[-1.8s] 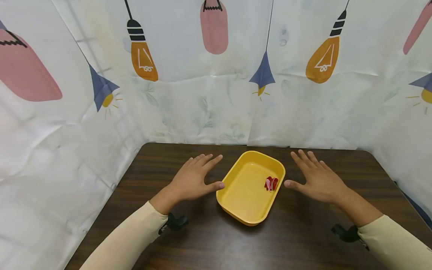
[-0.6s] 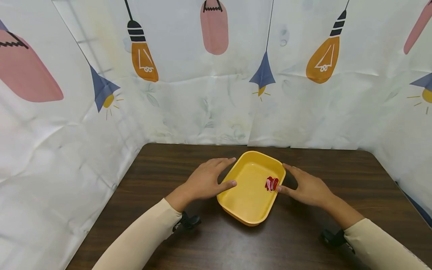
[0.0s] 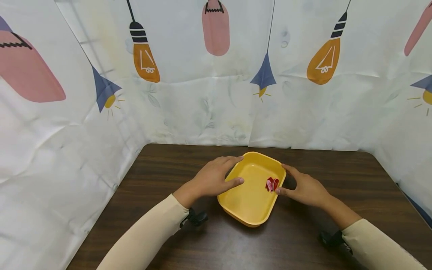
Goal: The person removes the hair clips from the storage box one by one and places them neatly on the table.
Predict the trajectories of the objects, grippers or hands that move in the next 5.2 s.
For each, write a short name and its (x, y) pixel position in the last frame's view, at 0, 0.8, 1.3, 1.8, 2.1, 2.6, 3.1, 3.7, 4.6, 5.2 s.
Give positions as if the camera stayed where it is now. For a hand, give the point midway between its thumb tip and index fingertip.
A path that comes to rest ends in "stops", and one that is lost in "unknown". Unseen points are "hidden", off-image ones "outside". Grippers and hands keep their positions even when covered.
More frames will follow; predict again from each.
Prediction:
left hand: (237, 170) (251, 164) (258, 164) (262, 164) (262, 168) (265, 178) (267, 183) (271, 184) stops

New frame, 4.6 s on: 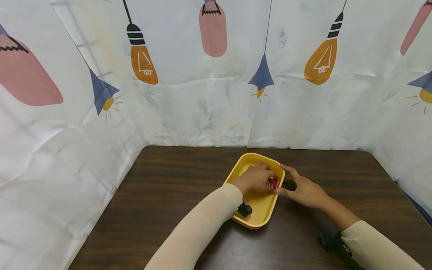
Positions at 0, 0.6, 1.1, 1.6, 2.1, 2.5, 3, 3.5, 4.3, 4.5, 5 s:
small red hair clip: (271, 181) (270, 180) (269, 176) (263, 173) (257, 166) (248, 164) (237, 165) (225, 165) (215, 169) (214, 170) (210, 174)
left hand: (273, 187) (269, 188) (265, 182) (259, 177) (252, 170) (243, 167) (232, 166) (220, 167) (209, 171) (207, 172) (204, 176)

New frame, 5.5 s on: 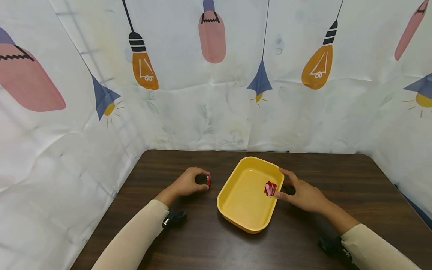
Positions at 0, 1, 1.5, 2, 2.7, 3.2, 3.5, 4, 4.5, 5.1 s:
left hand: (202, 182) (201, 186) (202, 182) (211, 171) (227, 166) (237, 167) (244, 167) (253, 172) (257, 174) (264, 179)

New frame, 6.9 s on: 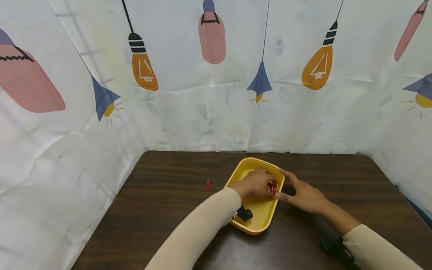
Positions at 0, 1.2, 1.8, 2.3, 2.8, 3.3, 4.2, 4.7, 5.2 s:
small red hair clip: (271, 185) (271, 185) (271, 182) (267, 178) (262, 175) (255, 170) (235, 167) (228, 169) (222, 172)
left hand: (271, 193) (272, 194) (267, 187) (262, 182) (258, 177) (250, 173) (230, 169) (223, 171) (217, 174)

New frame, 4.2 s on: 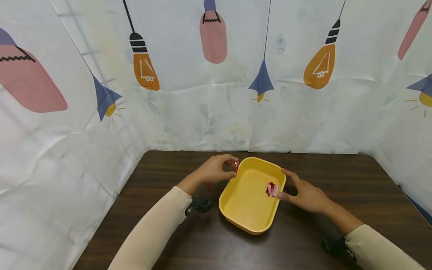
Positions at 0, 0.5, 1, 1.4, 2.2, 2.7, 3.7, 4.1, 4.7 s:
small red hair clip: (236, 167) (230, 168) (225, 171) (219, 174) (209, 180) (207, 182) stops
left hand: (231, 169) (224, 170) (218, 174) (211, 176) (203, 181) (200, 184) (200, 186) (200, 185) (204, 176)

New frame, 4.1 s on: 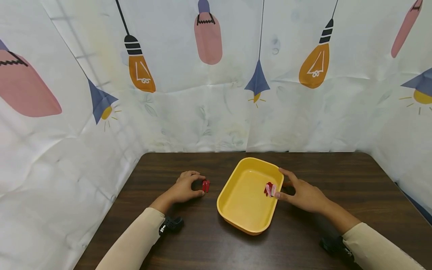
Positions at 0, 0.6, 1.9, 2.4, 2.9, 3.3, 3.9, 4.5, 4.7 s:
left hand: (197, 187) (202, 177) (232, 168) (242, 167) (251, 171) (258, 175) (264, 183) (267, 189) (268, 191)

